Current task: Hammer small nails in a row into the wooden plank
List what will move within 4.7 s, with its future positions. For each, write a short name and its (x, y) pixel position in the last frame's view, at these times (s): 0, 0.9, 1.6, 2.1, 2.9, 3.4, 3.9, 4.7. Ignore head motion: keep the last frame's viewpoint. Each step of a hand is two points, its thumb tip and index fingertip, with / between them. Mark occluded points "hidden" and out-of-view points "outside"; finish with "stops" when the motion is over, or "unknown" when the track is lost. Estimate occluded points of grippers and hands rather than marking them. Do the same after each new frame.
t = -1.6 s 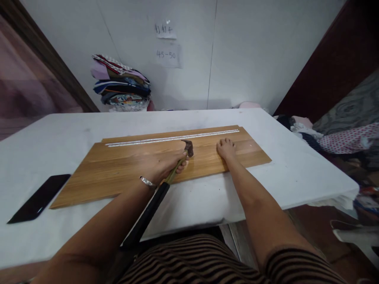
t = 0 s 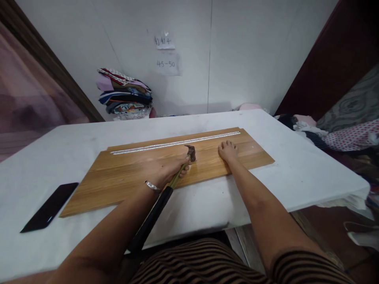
claw hammer with black grip: (168, 190) (168, 190) (167, 190) (167, 188) (167, 186) (198, 160) (214, 176) (214, 195)
left hand: (191, 157)/(190, 164) (191, 157)/(190, 164) (190, 156)/(189, 163) (191, 155)/(190, 161) (189, 153)/(190, 159) (191, 124)/(193, 131) (169, 157)/(166, 162) (162, 169)/(166, 167)
right hand: (221, 146)/(221, 146) (221, 146)/(222, 146) (221, 145)/(221, 146) (221, 145)/(222, 146) (221, 146)/(221, 146) (195, 146)/(193, 153) (198, 158)/(201, 160) (198, 175)/(202, 171)

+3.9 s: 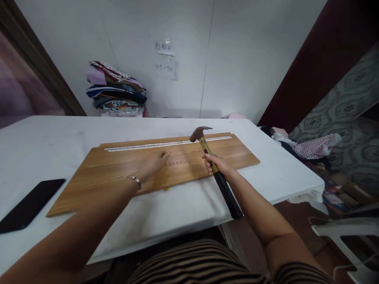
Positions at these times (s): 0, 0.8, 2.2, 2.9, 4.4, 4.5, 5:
claw hammer with black grip: (216, 171) (214, 189) stops
left hand: (173, 154)/(168, 159) (162, 167)/(165, 165) (160, 167)/(163, 166) (160, 166)/(163, 166) (124, 174)/(123, 173) (123, 178)/(123, 179) (120, 176)/(123, 178)
right hand: (203, 155)/(203, 157) (200, 171)/(202, 169) stops

